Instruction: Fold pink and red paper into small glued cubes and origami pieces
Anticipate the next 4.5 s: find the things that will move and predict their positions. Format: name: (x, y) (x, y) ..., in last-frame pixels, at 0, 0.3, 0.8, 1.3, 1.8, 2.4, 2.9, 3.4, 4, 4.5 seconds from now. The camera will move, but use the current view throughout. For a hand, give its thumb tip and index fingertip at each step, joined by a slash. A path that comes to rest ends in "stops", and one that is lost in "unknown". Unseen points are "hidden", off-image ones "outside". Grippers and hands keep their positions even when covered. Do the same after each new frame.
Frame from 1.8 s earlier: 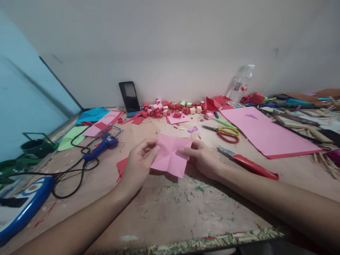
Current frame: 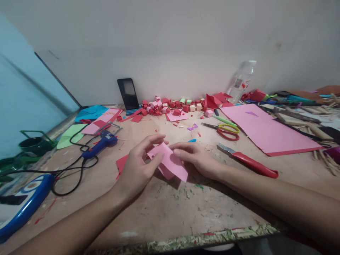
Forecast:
small pink paper square: (169, 161) (173, 157) (173, 161) (173, 162) (174, 161) (173, 161) (174, 168) (175, 171) (176, 168) (180, 176)
left hand: (165, 151)/(165, 138) (173, 154)/(164, 137) (170, 154)/(169, 163) (169, 153)/(166, 167) (168, 152)/(167, 166) (168, 151)/(166, 166) (169, 153)/(166, 166) (172, 155)/(169, 169) (170, 153)/(168, 165) (174, 158)/(176, 162)
right hand: (171, 151)/(165, 152) (170, 153)/(170, 156) (169, 161)/(169, 163) (168, 163)/(176, 165) (169, 160)/(170, 164) (169, 162)/(174, 165) (169, 159)/(174, 166) (172, 150)/(176, 166) (172, 156)/(173, 167) (170, 160)/(177, 174)

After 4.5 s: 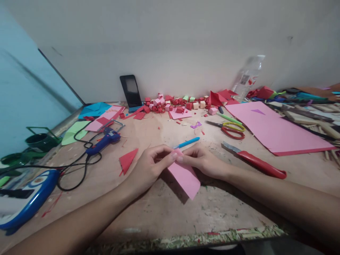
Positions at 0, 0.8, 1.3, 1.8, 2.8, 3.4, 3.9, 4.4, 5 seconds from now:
small pink paper square: (183, 174) (174, 166) (164, 142) (176, 148) (174, 162) (176, 165) (176, 164) (177, 172) (174, 167)
left hand: (178, 155)/(180, 160) (167, 146)/(166, 154) unknown
right hand: (174, 158)/(181, 172) (172, 160)/(183, 174) (176, 144)/(175, 165) (177, 146)/(184, 158) (176, 148)/(184, 162) (174, 152)/(186, 161) (176, 148)/(187, 161) (172, 156)/(183, 166) (171, 161)/(185, 168)

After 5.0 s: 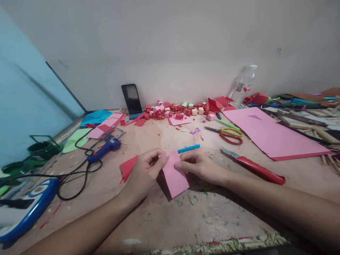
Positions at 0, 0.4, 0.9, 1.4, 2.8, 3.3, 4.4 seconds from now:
small pink paper square: (174, 174) (173, 178) (180, 173) (175, 169) (173, 158) (173, 158) (170, 156)
left hand: (171, 155)/(168, 167) (174, 161)/(172, 171) (174, 159)/(170, 173) (168, 154)/(165, 167) (175, 168)/(172, 148) (175, 169)/(174, 146) (169, 156)/(166, 148)
right hand: (172, 168)/(185, 175) (173, 166)/(182, 173) (173, 163)/(175, 170) (174, 163)/(176, 170) (172, 164)/(178, 171) (171, 167)/(175, 175) (177, 159)/(173, 159)

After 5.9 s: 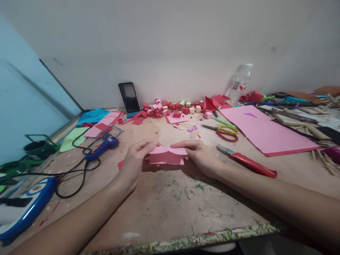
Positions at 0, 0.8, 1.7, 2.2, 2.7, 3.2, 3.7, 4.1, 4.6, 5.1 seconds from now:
small pink paper square: (168, 155) (172, 165) (171, 162) (171, 152) (171, 152) (169, 151) (171, 150) (169, 152) (163, 147) (168, 154)
left hand: (158, 144)/(160, 146) (170, 153)/(168, 157) (174, 167)/(175, 152) (175, 162)/(171, 152) (171, 155)/(164, 154) (166, 150)/(163, 147) (163, 149)/(159, 146) (161, 148)/(156, 140) (156, 145)/(150, 137) (160, 154)/(161, 142)
right hand: (178, 153)/(171, 148) (172, 156)/(172, 162) (174, 154)/(180, 160) (178, 146)/(171, 149) (175, 157)/(169, 150) (177, 153)/(175, 152) (179, 150)/(177, 152) (182, 145)/(177, 139) (181, 151)/(172, 144) (182, 158)/(177, 159)

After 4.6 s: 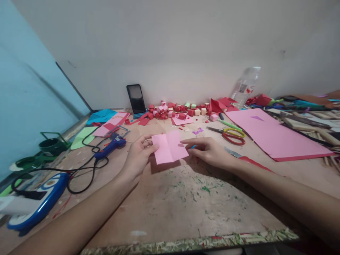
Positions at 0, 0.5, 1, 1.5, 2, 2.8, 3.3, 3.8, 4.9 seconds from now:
small pink paper square: (169, 147) (174, 155) (177, 173) (177, 179) (177, 176) (177, 176) (177, 176) (178, 175) (178, 173)
left hand: (163, 145)/(157, 137) (166, 154)/(167, 143) (180, 182)/(181, 174) (180, 188)/(182, 174) (180, 186)/(179, 172) (178, 186)/(180, 188) (178, 187)/(176, 191) unknown
right hand: (187, 152)/(178, 145) (188, 159)/(183, 161) (188, 177)/(192, 184) (182, 172)/(188, 177) (184, 172)/(188, 176) (182, 170)/(186, 172) (199, 206)/(185, 188) (199, 208)/(185, 188) (194, 184)/(183, 187)

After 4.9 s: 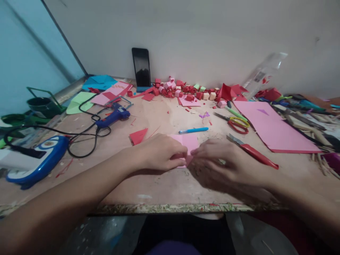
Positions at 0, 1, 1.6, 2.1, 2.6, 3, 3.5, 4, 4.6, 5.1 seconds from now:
small pink paper square: (184, 149) (190, 142) (188, 141) stops
left hand: (182, 161)/(179, 161) (184, 150)/(183, 150) (180, 147)/(183, 150) (178, 149)/(183, 151) (181, 148)/(183, 155) (182, 157)/(187, 161) (182, 162)/(186, 163) (180, 171)/(186, 159) stops
right hand: (201, 160)/(189, 162) (206, 143)/(197, 150) (203, 143)/(194, 145) (198, 149)/(193, 151) (195, 152)/(192, 154) (195, 156)/(190, 155) (205, 156)/(194, 160) (199, 153)/(195, 159) stops

